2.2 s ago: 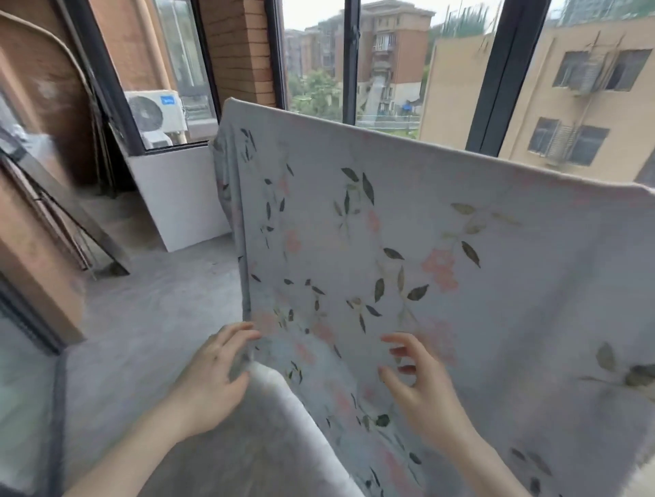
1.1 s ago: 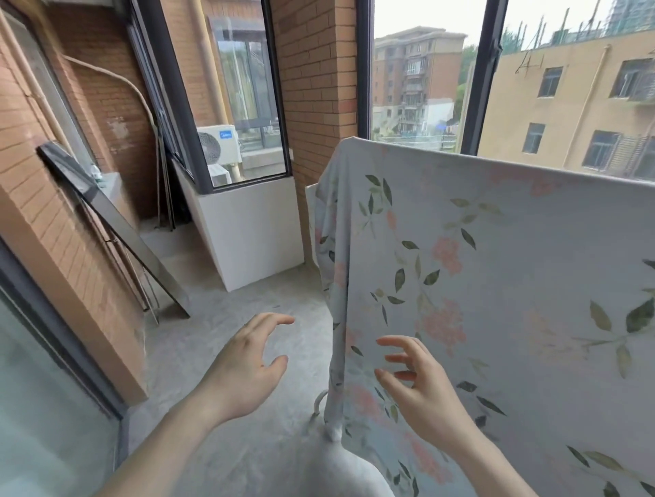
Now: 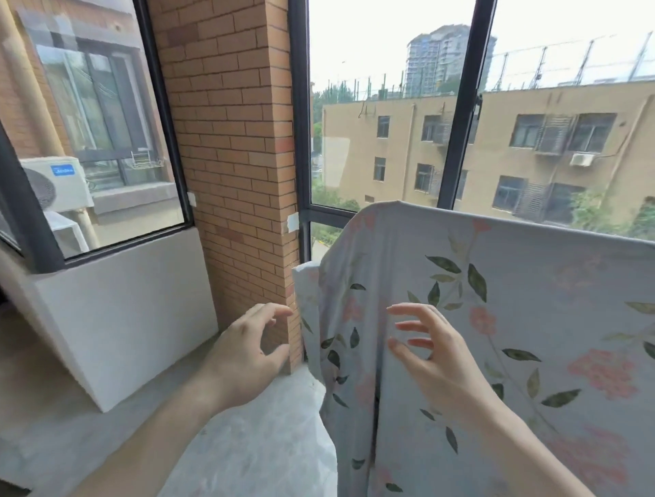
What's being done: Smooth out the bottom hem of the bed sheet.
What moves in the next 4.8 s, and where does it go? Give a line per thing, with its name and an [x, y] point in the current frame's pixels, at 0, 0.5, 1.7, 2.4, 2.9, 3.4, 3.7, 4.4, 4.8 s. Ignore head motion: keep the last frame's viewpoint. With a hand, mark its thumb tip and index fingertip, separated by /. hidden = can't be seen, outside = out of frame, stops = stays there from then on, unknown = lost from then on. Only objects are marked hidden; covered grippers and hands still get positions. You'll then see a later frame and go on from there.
pale blue floral bed sheet: [507, 359] [507, 359] [472, 363] [521, 385] [519, 394] [498, 385] [500, 382] [522, 376] [502, 367]
left hand: [286, 343]/[294, 313] [308, 274]/[308, 256] [336, 194]/[339, 196] [362, 214]/[361, 218] [361, 197]/[364, 206] [358, 221]/[357, 222] [363, 224]/[361, 223] [346, 248]/[349, 248] [340, 258]/[345, 255]
right hand: [391, 341]/[388, 315] [375, 239]/[376, 218] [383, 192]/[394, 217] [390, 195]/[388, 216] [395, 196]/[392, 217] [404, 204]/[418, 218] [459, 213]/[478, 226] [383, 234]/[397, 239] [343, 224]/[349, 239]

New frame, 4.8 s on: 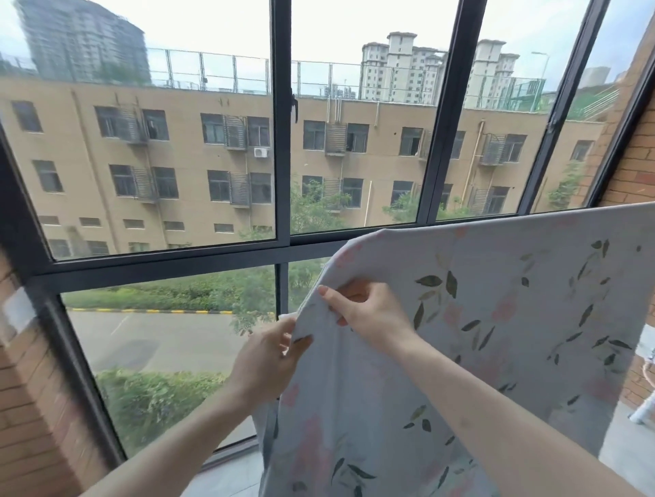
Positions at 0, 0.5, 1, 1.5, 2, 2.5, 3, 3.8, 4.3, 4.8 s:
pale blue floral bed sheet: [450, 343] [461, 354] [511, 374] [535, 393] [520, 376] [514, 388] [514, 388] [514, 388] [514, 388] [514, 368]
left hand: [309, 336]/[311, 328] [327, 353]/[316, 353] [377, 393]/[351, 393] [418, 449]/[385, 438] [356, 467]/[356, 438] [128, 394]/[139, 380] [201, 330]/[211, 323] [346, 322]/[356, 321] [358, 344]/[371, 347] [369, 385]/[373, 393]
right hand: [320, 287]/[331, 305] [339, 289]/[356, 311] [401, 323]/[411, 343] [435, 362]/[438, 376] [398, 403]/[411, 413] [204, 391]/[213, 372] [257, 344]/[263, 330] [348, 344]/[356, 336] [333, 361]/[334, 347] [313, 433]/[308, 415]

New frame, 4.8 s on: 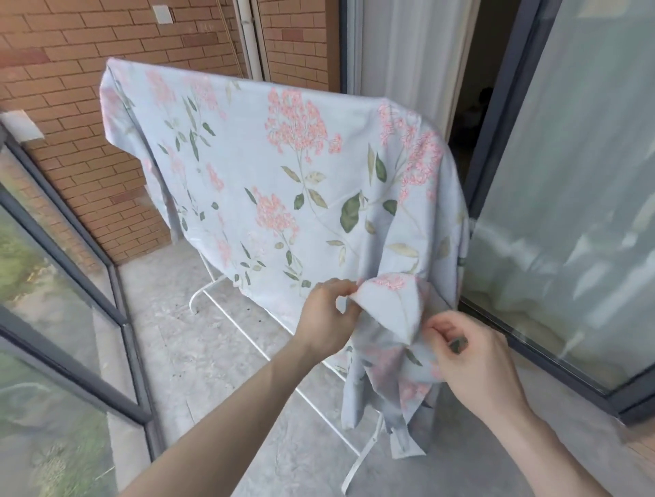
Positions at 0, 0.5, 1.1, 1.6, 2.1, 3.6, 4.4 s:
pale blue floral bed sheet: [292, 210] [301, 215] [297, 218] [297, 217] [303, 191] stops
left hand: [355, 297]/[362, 294] [397, 378]/[401, 371] [370, 384]/[381, 377] [441, 411]/[433, 389] [371, 417]/[398, 411] [141, 280]/[151, 269] [129, 227]/[136, 221]
right hand: [431, 336]/[430, 335] [494, 324]/[474, 290] [447, 330]/[453, 309] [520, 380]/[507, 372] [439, 465]/[432, 452] [190, 269]/[194, 254] [165, 218]/[172, 209]

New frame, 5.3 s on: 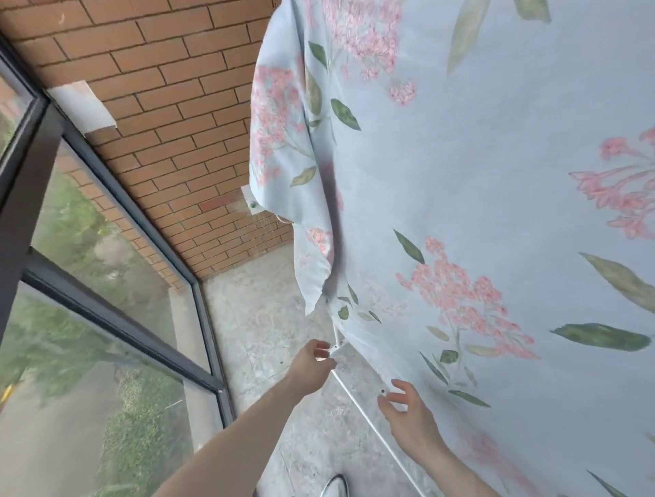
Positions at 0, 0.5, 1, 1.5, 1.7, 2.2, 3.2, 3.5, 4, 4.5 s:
pale blue floral bed sheet: [491, 225] [491, 225] [475, 241] [452, 214] [452, 222] [473, 229] [467, 191] [467, 191] [467, 191] [402, 265]
left hand: [333, 360]/[329, 347] [287, 168]/[282, 174] [261, 113]/[257, 135] outside [273, 20]/[292, 10] outside [301, 346]/[301, 336] [328, 332]/[318, 330] [339, 315]/[338, 319] [349, 311]/[346, 311]
right hand: [378, 393]/[389, 380] [332, 268]/[340, 245] [306, 92]/[298, 58] outside outside outside [353, 366]/[360, 356] [362, 354]/[376, 352] [368, 347]/[376, 356] [374, 345]/[371, 353]

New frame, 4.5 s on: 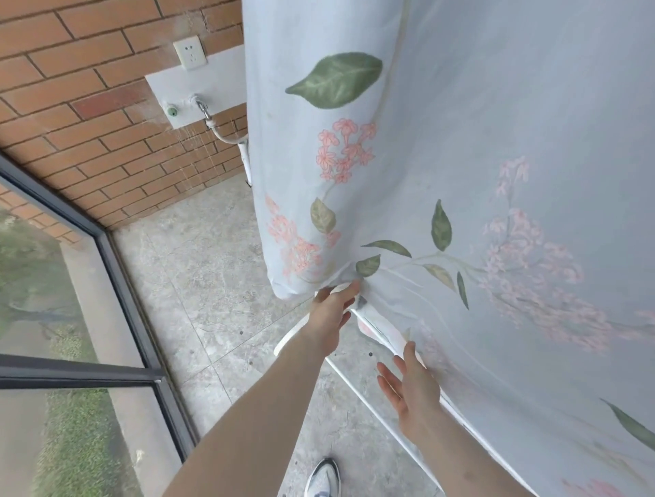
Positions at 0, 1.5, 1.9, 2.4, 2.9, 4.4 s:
pale blue floral bed sheet: [481, 205] [440, 240] [436, 259] [438, 261] [483, 273] outside
left hand: [359, 285]/[349, 282] [338, 309]/[334, 327] [343, 317]/[334, 334] [344, 320]/[336, 337] [359, 388]/[352, 392] outside
right hand: [406, 340]/[399, 350] [405, 355]/[396, 371] [406, 362]/[396, 374] [406, 371]/[395, 378] [421, 435]/[423, 422] outside

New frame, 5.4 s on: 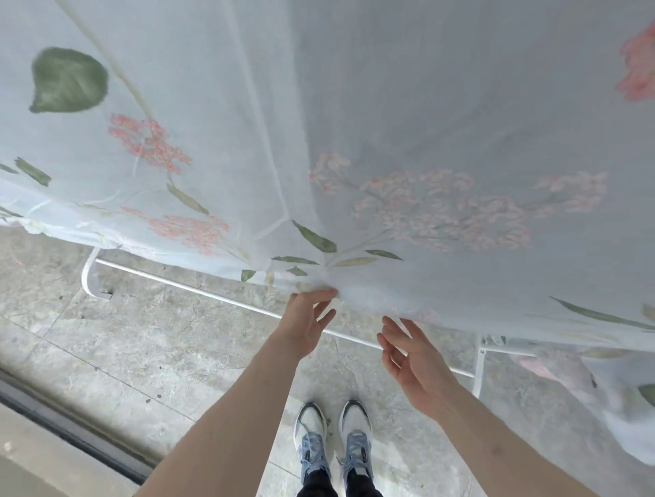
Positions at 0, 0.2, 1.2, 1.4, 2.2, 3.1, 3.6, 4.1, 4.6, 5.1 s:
pale blue floral bed sheet: [338, 149] [349, 150] [349, 162] [356, 167] [389, 154] [389, 154] [389, 154] [389, 154] [438, 201] [448, 208]
left hand: [337, 296]/[329, 290] [337, 275]/[323, 271] [323, 305]/[321, 310] [324, 295]/[318, 301] [336, 352]/[326, 356] outside/[643, 484] outside outside/[576, 492] [568, 437]/[550, 429] [581, 427]/[568, 419]
right hand: [385, 333]/[394, 316] [398, 327]/[411, 314] [432, 321]/[429, 333] [424, 322]/[421, 333] [432, 373]/[432, 380] outside outside [654, 450]/[624, 452] outside/[636, 412] [639, 447]/[646, 462]

